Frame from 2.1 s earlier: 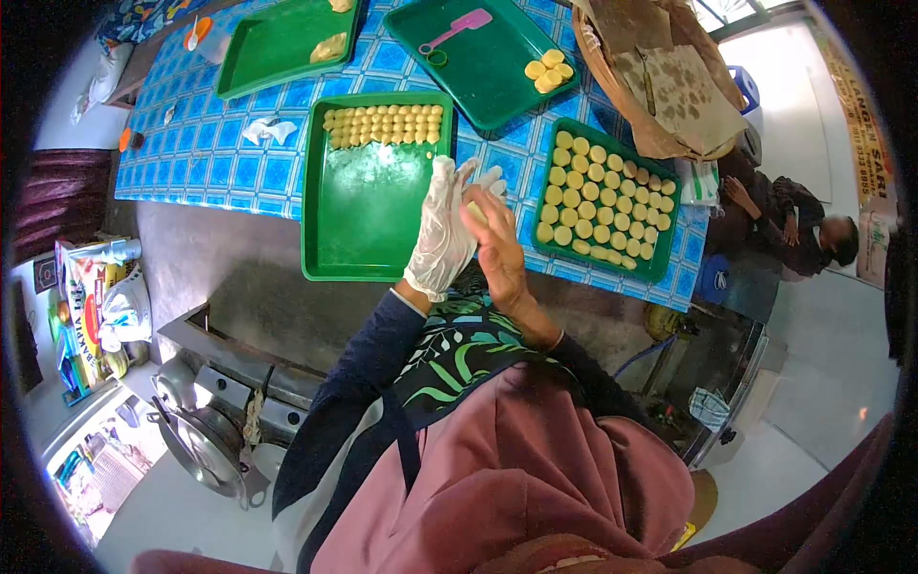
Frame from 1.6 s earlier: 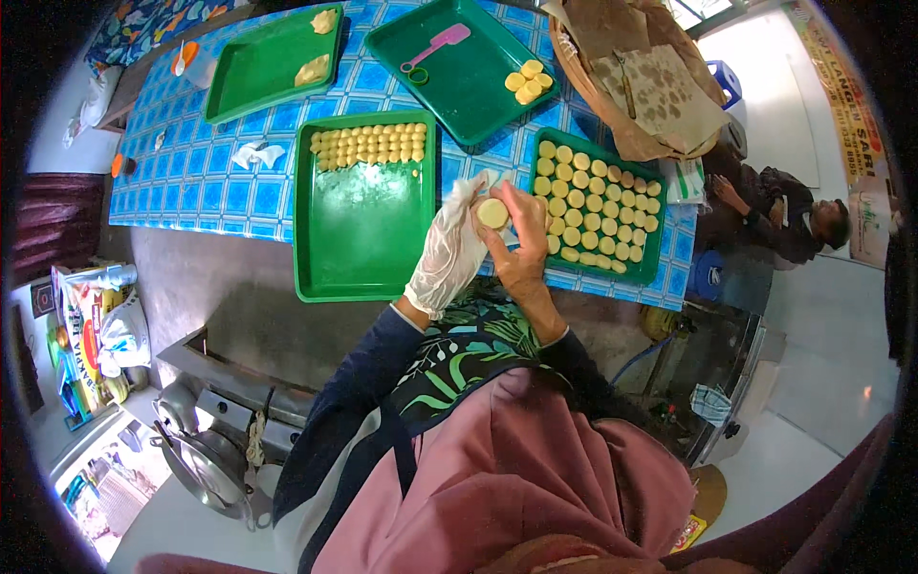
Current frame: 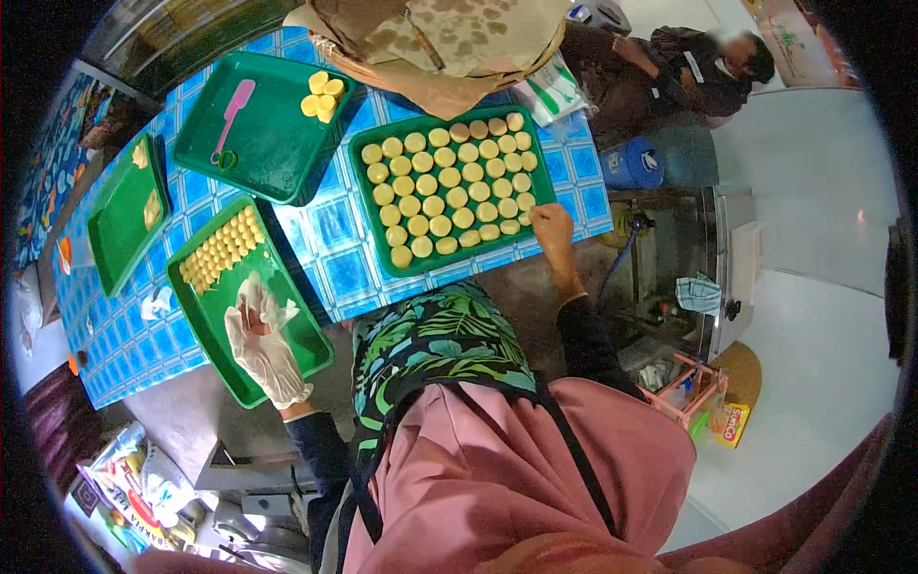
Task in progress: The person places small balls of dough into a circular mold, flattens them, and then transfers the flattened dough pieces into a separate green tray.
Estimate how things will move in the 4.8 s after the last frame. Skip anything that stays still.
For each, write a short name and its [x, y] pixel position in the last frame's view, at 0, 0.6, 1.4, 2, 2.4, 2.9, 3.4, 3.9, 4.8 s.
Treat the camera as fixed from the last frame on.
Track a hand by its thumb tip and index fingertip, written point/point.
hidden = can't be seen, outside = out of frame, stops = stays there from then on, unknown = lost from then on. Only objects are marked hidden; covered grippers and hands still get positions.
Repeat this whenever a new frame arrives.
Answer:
round filled dough cake: [532, 217] [529, 225] [510, 234] stops
pale dough wrapper piece: hidden hidden hidden hidden [236, 291] [257, 307] [255, 301] [263, 288] [266, 294]
left hand: [228, 316]/[243, 292] [238, 336]/[251, 314] [216, 369]/[222, 348] [212, 378]/[232, 375] [224, 352]/[231, 339] [268, 325]/[246, 297] [267, 332]/[229, 306] [283, 315]/[259, 284] [258, 335]/[225, 316]
right hand: [528, 212]/[531, 209] [538, 221]/[536, 217] [395, 186]/[391, 171] [220, 278]/[218, 280] [241, 283]/[242, 274] [283, 277]/[266, 265] [265, 248]/[226, 238] [304, 290]/[273, 278] [251, 268]/[219, 269]

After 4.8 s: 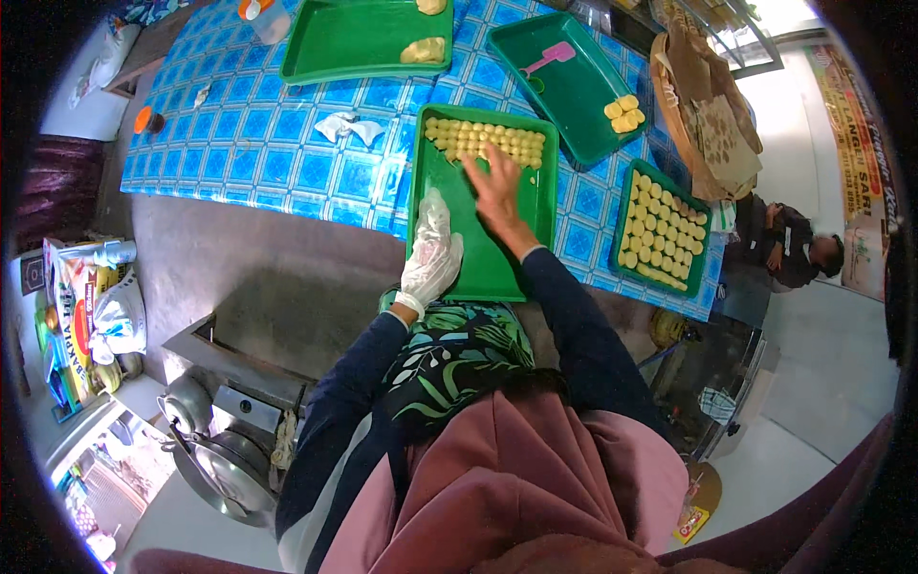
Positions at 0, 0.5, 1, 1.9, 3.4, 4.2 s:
yellow filling disc: [612, 110] [612, 110] [612, 110] [612, 110] [601, 109] [515, 184]
left hand: [458, 237]/[440, 197] [494, 229]/[481, 188] [494, 239]/[487, 199] [461, 229]/[451, 214] [464, 217]/[462, 229] [467, 214]/[459, 206]
right hand: [481, 178]/[462, 155] [511, 218]/[488, 196] [510, 226]/[491, 203] [501, 206]/[480, 193] [600, 111]/[599, 99] [503, 190]/[502, 176]

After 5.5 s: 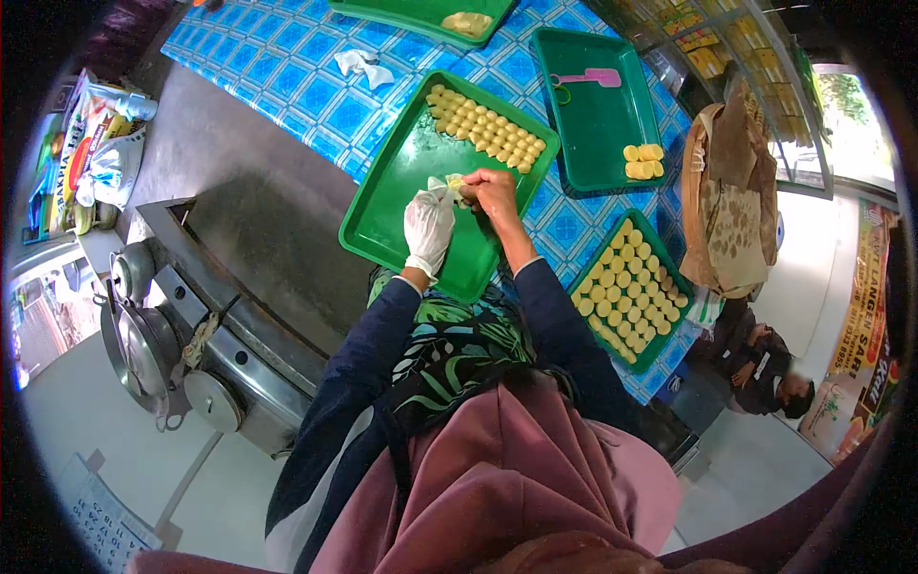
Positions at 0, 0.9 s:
pale dough wrapper piece: [443, 188] [465, 181]
left hand: [447, 194]/[447, 197] [466, 180]/[463, 170]
right hand: [458, 186]/[461, 181] [480, 184]/[480, 180]

